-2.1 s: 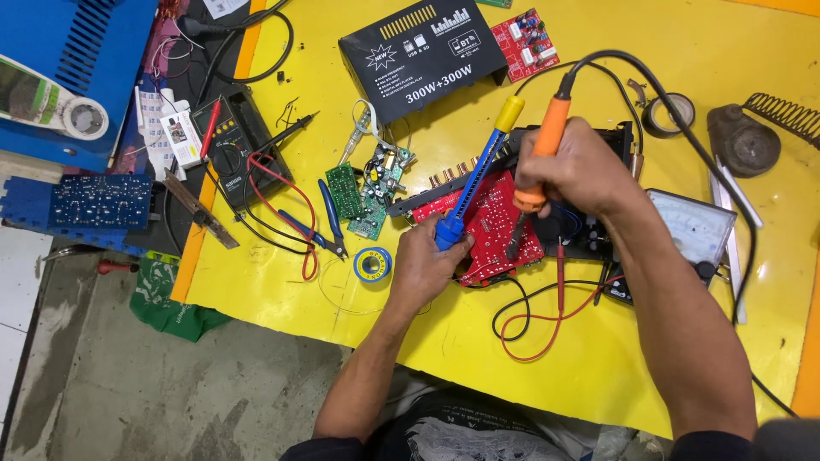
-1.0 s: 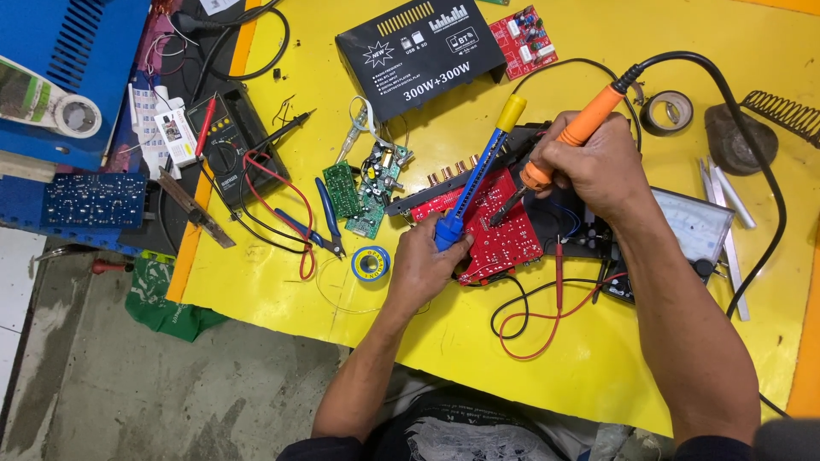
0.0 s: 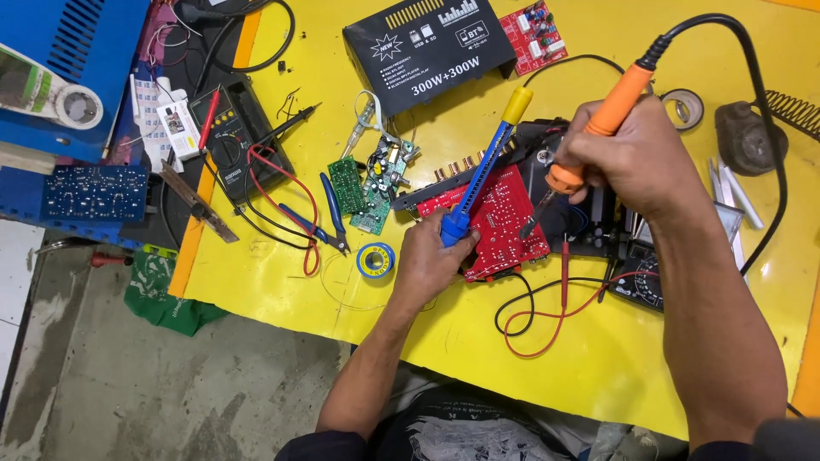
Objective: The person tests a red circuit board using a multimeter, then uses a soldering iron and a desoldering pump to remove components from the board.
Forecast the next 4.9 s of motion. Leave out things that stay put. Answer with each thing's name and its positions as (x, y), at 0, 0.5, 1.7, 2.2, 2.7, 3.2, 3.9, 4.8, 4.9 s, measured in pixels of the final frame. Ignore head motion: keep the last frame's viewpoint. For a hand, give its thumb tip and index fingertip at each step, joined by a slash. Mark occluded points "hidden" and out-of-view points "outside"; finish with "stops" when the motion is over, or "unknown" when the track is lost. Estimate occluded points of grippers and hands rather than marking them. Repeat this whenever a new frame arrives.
orange soldering iron: (588, 141) (570, 138) (732, 242) (580, 330) (661, 221) (624, 225) (609, 169) (539, 124) (527, 147)
blue and yellow desoldering pump: (459, 219) (459, 218) (447, 261) (492, 343) (406, 249) (331, 226) (449, 218) stops
left hand: (479, 234)/(462, 239) (476, 239)/(462, 227) (453, 284)/(445, 265) (482, 341)/(498, 325) (438, 269)/(432, 251) (331, 238)/(355, 200) (471, 229)/(451, 242) (471, 231)/(457, 234) (469, 234)/(453, 222)
right hand: (570, 154)/(571, 169) (549, 150)/(546, 149) (710, 232)/(723, 219) (580, 347)/(566, 315) (645, 202)/(638, 207) (604, 211)/(601, 211) (587, 167)/(581, 174) (521, 125)/(528, 142) (511, 144)/(518, 156)

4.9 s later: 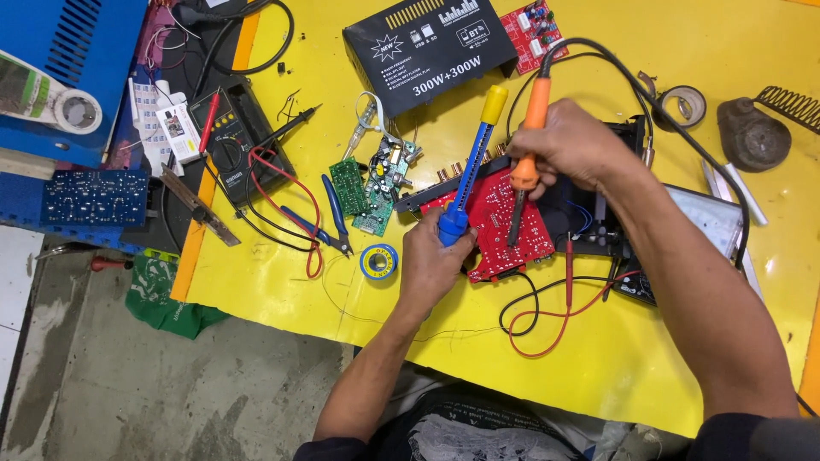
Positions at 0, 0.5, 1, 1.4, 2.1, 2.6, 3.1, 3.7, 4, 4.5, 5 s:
orange soldering iron: (529, 147) (657, 229) (628, 200) (619, 182) (604, 159) (693, 271) (673, 311) (599, 289) stops
blue and yellow desoldering pump: (456, 218) (433, 224) (462, 223) (461, 221) (461, 222) (450, 272) (476, 337) (374, 224) (387, 222) (382, 213) (390, 188)
left hand: (473, 235)/(456, 223) (465, 230)/(452, 224) (478, 237)/(457, 221) (479, 237)/(459, 222) (479, 237)/(462, 230) (471, 297)/(452, 274) (462, 356)/(469, 321) (360, 258)/(389, 187) (380, 254)/(401, 187) (382, 245)/(403, 176) (393, 218)/(406, 155)
right hand: (513, 144)/(520, 156) (637, 211)/(634, 203) (610, 183)/(604, 191) (602, 169)/(596, 182) (588, 150)/(592, 171) (688, 268)/(693, 239) (662, 321)/(671, 290) (587, 284)/(587, 263) stops

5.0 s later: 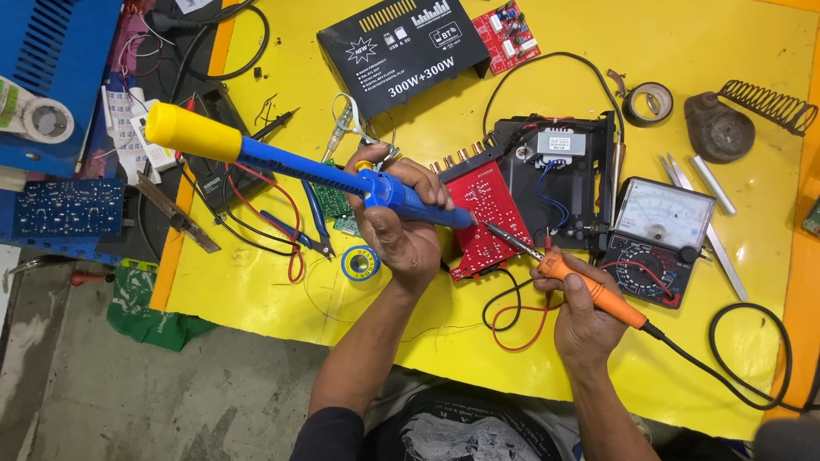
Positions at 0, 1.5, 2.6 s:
orange soldering iron: (577, 280) (684, 306) outside
blue and yellow desoldering pump: (365, 186) (451, 253) (340, 173)
left hand: (368, 214)/(380, 152) (470, 284)/(453, 237) (372, 191)/(314, 144)
right hand: (568, 276)/(565, 257) (687, 329)/(706, 291) outside

